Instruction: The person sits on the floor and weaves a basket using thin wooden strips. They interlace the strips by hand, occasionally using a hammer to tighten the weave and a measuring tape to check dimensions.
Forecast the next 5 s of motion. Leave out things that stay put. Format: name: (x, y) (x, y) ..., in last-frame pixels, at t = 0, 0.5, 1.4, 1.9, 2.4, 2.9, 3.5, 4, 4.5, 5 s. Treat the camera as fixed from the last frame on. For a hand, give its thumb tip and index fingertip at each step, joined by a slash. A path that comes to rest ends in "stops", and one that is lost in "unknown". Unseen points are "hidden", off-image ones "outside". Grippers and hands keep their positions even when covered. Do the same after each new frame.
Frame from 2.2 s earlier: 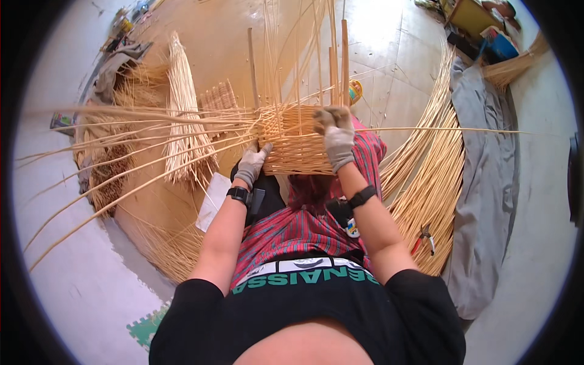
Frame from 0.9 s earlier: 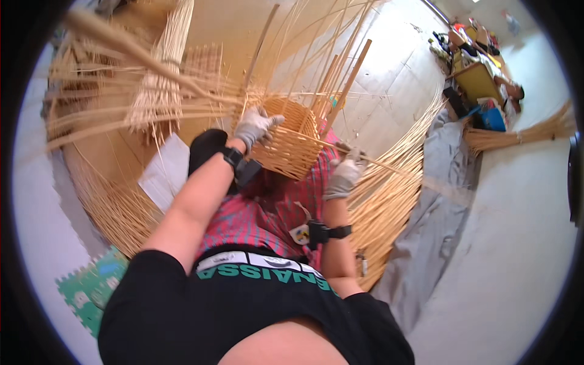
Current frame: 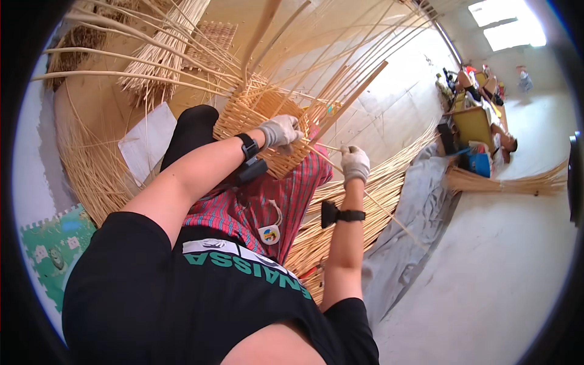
partly woven wicker basket: (263, 130) (264, 118) (259, 121) (274, 130) (268, 124) (264, 126) (252, 117) (264, 124) stops
left hand: (303, 135)/(296, 136) (310, 146)/(318, 113) (307, 128)/(312, 117) (311, 86)/(304, 88) (277, 121)/(279, 101) (251, 102)/(244, 81) (239, 81)/(244, 73) (248, 73)/(259, 67) (255, 104)/(253, 104) (259, 104)/(252, 89)
right hand: (346, 153)/(349, 147) (349, 146)/(355, 140) (292, 110)/(294, 105) (298, 128)/(314, 126) (307, 119)/(323, 123) (223, 96)/(234, 69) (218, 96)/(219, 98) (309, 133)/(307, 131) (307, 121)/(309, 119) (290, 88)/(292, 87)

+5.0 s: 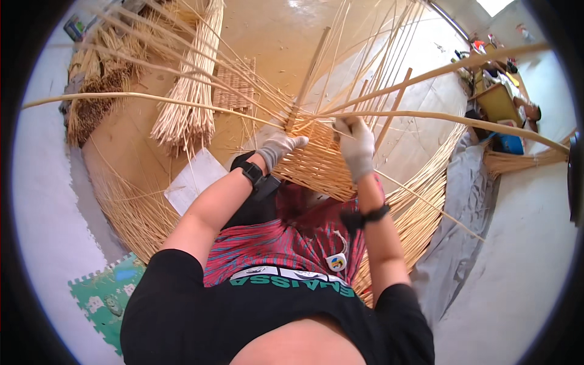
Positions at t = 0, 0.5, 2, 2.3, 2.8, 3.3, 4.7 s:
partly woven wicker basket: (318, 159) (326, 147) (320, 158) (329, 154) (319, 159) (317, 157) (330, 161)
left hand: (310, 142)/(298, 126) (323, 130)/(314, 112) (291, 147)/(286, 129) (294, 150)/(287, 126) (286, 154)/(281, 129) (290, 157)/(279, 133) (349, 121)/(344, 107)
right hand: (338, 122)/(338, 121) (343, 75)/(356, 71) (336, 142)/(332, 138) (317, 93)/(330, 105) (331, 79)/(306, 94) (353, 125)/(343, 121) (397, 164)/(404, 163)

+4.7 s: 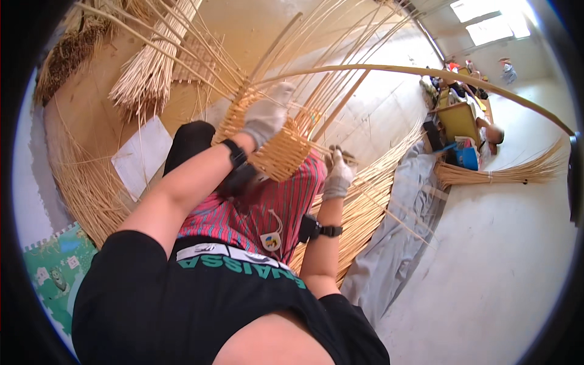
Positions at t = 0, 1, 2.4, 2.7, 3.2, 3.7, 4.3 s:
partly woven wicker basket: (269, 139) (258, 134) (266, 136) (256, 141) (263, 133) (263, 135) (258, 139)
left hand: (293, 101)/(290, 87) (300, 160)/(313, 127) (238, 113)/(235, 104) (241, 106)/(236, 93) (248, 109)/(243, 97) (248, 104)/(242, 96) (237, 119)/(230, 104)
right hand: (338, 149)/(346, 149) (333, 172)/(337, 173) (307, 126)/(329, 126) (216, 110)/(225, 91) (233, 45)/(236, 52) (230, 78)/(232, 85) (287, 137)/(285, 137)

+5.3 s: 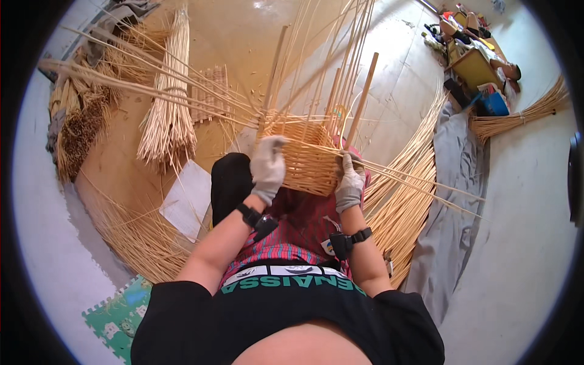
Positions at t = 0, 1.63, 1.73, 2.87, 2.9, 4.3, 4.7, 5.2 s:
partly woven wicker basket: (303, 153) (294, 156) (302, 153) (304, 161) (307, 162) (294, 155) (294, 160) (290, 158)
left hand: (281, 146)/(278, 138) (262, 153)/(254, 133) (265, 153)/(255, 132) (303, 128)/(291, 130) (306, 126)/(293, 129) (280, 134)/(263, 123) (281, 130)/(273, 116) (278, 141)/(272, 118)
right hand: (347, 156)/(346, 154) (291, 72)/(282, 77) (299, 69)/(290, 73) (352, 137)/(352, 135) (355, 143)/(354, 140) (229, 102)/(235, 95) (239, 121)/(244, 124) (328, 141)/(322, 140)

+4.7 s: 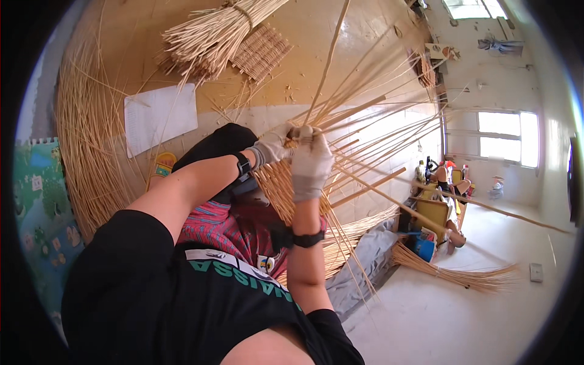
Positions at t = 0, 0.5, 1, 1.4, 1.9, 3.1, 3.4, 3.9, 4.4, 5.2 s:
partly woven wicker basket: (285, 178) (285, 175) (284, 175) (291, 181) (295, 182) (291, 173) (291, 176) (300, 184) (291, 183) (295, 180)
left hand: (298, 149)/(302, 133) (294, 158)/(300, 134) (295, 145)/(284, 132) (310, 151)/(305, 127) (289, 144)/(289, 133) (281, 132)/(281, 117) (283, 131)/(284, 119) (288, 175)/(317, 156) (306, 147)/(320, 151) (320, 210)/(343, 193)
right hand: (304, 128)/(301, 130) (321, 189)/(315, 183) (350, 140)/(364, 141) (326, 193)/(324, 189) (330, 207)/(329, 204) (257, 127)/(281, 103) (338, 174)/(345, 170) (353, 141)/(365, 137) (334, 189)/(337, 187) (350, 222)/(350, 219)

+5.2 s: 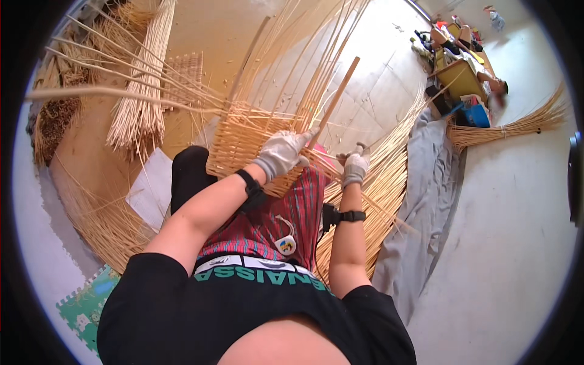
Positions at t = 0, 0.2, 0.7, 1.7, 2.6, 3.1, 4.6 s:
left hand: (306, 157)/(313, 125) (305, 157)/(314, 126) (280, 114)/(277, 108) (288, 114)/(288, 113) (227, 131)/(216, 112) (193, 117)/(208, 97) (264, 119)/(261, 116)
right hand: (360, 144)/(359, 141) (353, 137)/(356, 126) (292, 140)/(309, 135) (300, 140)/(305, 139) (306, 126)/(322, 134) (174, 135)/(164, 111) (322, 156)/(324, 151)

